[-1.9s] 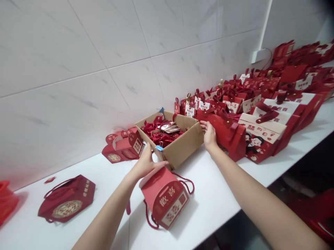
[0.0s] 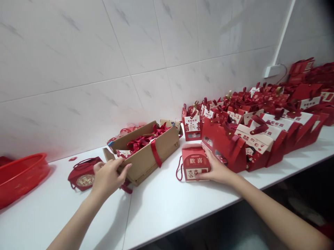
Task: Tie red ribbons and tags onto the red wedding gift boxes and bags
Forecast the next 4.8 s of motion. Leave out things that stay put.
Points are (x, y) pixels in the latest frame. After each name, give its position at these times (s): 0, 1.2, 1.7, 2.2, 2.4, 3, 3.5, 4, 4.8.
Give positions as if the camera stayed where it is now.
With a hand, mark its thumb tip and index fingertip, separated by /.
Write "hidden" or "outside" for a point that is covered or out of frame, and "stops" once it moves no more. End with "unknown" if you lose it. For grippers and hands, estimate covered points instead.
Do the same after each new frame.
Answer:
cardboard box of red ribbons and tags: (144, 151) (126, 165) (128, 167) (128, 168) (126, 168) (125, 167) (126, 166) (126, 166) (124, 168)
blue binder clip: hidden (147, 165) (140, 172) (154, 150) (148, 148) (142, 148) (144, 149) (143, 155) (144, 172)
small red 歡喜 gift box with cord handles: (196, 164) (200, 149) stops
left hand: (130, 165)/(126, 166) (144, 174)/(138, 152) (139, 179)/(134, 159) (141, 179)/(143, 177) (142, 179)/(146, 176) (156, 183)/(149, 173) (162, 178)/(149, 174) (156, 174)/(143, 164) (155, 174)/(137, 160)
right hand: (197, 177)/(203, 143) (152, 169)/(143, 153) (142, 173)/(141, 163) (159, 152)/(162, 145) (151, 152)/(154, 145) (145, 151)/(149, 146) (146, 151)/(150, 146) (145, 155)/(147, 150) (143, 171)/(144, 169)

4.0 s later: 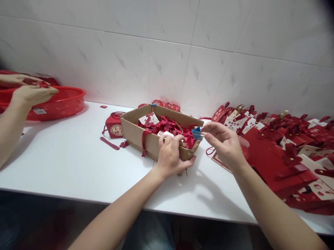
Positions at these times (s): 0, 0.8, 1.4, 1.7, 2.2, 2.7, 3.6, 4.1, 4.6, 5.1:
cardboard box of red ribbons and tags: (161, 134) (160, 135) (159, 134) (159, 134) (159, 135) (159, 135) (162, 132) (176, 133) (183, 134) (185, 134)
blue binder clip: (197, 133) (192, 149) (195, 140) (191, 144) (188, 148) (189, 149) (190, 148) (188, 147) (193, 147) (195, 149)
left hand: (193, 156)/(186, 140) (193, 155)/(185, 134) (194, 156)/(185, 134) (195, 157)/(184, 133) (194, 156)/(183, 133) (195, 157)/(184, 132) (195, 156)/(189, 143) (197, 163)/(188, 141) (193, 146)/(200, 137) (195, 148)/(202, 140)
right hand: (203, 134)/(203, 129) (196, 148)/(196, 147) (197, 136)/(198, 131) (189, 140)/(195, 138) (188, 149)/(194, 144) (188, 148)/(196, 146) (206, 141)/(195, 131) (201, 154)/(199, 146) (198, 155)/(197, 151) (198, 156)/(197, 151)

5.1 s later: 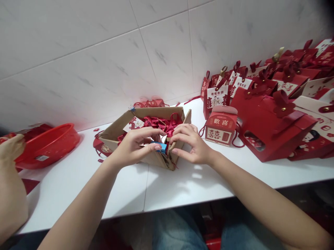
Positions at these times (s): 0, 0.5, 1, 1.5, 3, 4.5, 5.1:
cardboard box of red ribbons and tags: (147, 135) (147, 136) (147, 135) (147, 135) (146, 136) (141, 137) (138, 138)
left hand: (161, 146)/(167, 135) (159, 142)/(162, 133) (160, 143)/(164, 136) (162, 145)/(164, 137) (160, 147)/(162, 137) (144, 145)/(151, 137) (148, 148)/(152, 147)
right hand: (172, 151)/(171, 146) (170, 150)/(170, 146) (170, 150)/(169, 145) (169, 150)/(168, 143) (169, 147)/(170, 145) (171, 150)/(169, 143) (148, 147)/(160, 148)

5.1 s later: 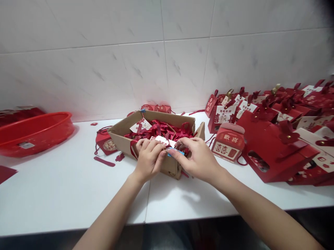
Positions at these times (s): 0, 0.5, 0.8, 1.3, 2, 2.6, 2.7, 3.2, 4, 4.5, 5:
cardboard box of red ribbons and tags: (155, 140) (156, 144) (160, 159) (154, 158) (170, 147) (168, 150) (167, 150) (165, 152) (159, 154) (162, 151) (165, 149)
blue binder clip: (176, 153) (205, 125) (215, 135) (183, 140) (168, 151) (179, 146) (179, 147) (168, 165) (163, 151) (168, 147) (169, 147)
left hand: (164, 152)/(166, 152) (155, 158)/(157, 162) (129, 145)/(128, 159) (191, 202)/(187, 168) (165, 176)/(163, 170) (163, 180)/(163, 174) (162, 182)/(163, 174) (164, 180)/(164, 172) (163, 182)/(163, 176) (167, 175)/(163, 176) (166, 170)/(161, 176)
right hand: (169, 151)/(178, 154) (210, 120)/(207, 122) (226, 126)/(214, 129) (194, 132)/(183, 136) (169, 152)/(171, 150) (177, 145)/(178, 128) (180, 147)/(179, 128) (178, 169)/(164, 155) (168, 149)/(167, 140) (170, 149)/(175, 140) (172, 149)/(174, 139)

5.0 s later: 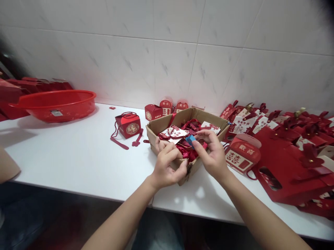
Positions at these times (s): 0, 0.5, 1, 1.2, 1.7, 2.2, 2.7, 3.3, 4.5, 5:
cardboard box of red ribbons and tags: (186, 141) (183, 143) (182, 142) (181, 142) (181, 142) (180, 142) (180, 142) (181, 143) (183, 143) (179, 142)
blue binder clip: (190, 140) (193, 154) (194, 153) (196, 156) (195, 162) (194, 160) (194, 162) (191, 162) stops
left hand: (185, 160)/(178, 164) (182, 164)/(182, 162) (184, 163)/(181, 161) (183, 163)/(181, 161) (183, 165)/(181, 162) (184, 164)/(182, 161) (185, 165)/(181, 162) (186, 168)/(180, 165) (186, 166)/(183, 163) (177, 163)/(179, 164)
right hand: (194, 142)/(197, 134) (200, 157)/(196, 138) (204, 157)/(198, 142) (206, 159)/(199, 145) (204, 165)/(198, 153) (203, 162)/(198, 152) (202, 165)/(198, 156) (201, 165)/(197, 155) (194, 165)/(194, 156) (191, 168)/(204, 159)

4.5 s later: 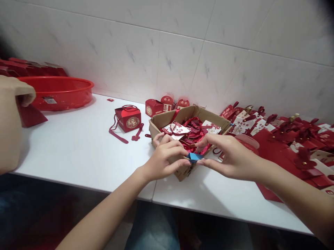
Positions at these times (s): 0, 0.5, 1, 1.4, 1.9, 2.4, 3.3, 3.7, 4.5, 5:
cardboard box of red ribbons and tags: (188, 139) (184, 138) (181, 136) (184, 137) (191, 138) (195, 137) (192, 138) (192, 139) (194, 146) (190, 142)
blue binder clip: (195, 158) (194, 159) (195, 160) (193, 157) (195, 157) (193, 157) (204, 163) (209, 166) (161, 161) (146, 146)
left hand: (191, 162)/(187, 159) (182, 158)/(183, 160) (183, 158)/(182, 161) (183, 156)/(184, 158) (193, 159)/(193, 154) (191, 162)/(190, 157) (202, 164)/(197, 163) (200, 161)/(199, 164) (155, 187)/(147, 150) (148, 163)/(142, 147)
right hand: (200, 161)/(199, 152) (196, 164)/(208, 156) (194, 165)/(205, 163) (192, 167)/(205, 159) (214, 140)/(207, 143) (200, 177)/(196, 153) (211, 136)/(213, 154) (209, 136)/(216, 155) (265, 145)/(255, 140) (247, 148)/(240, 140)

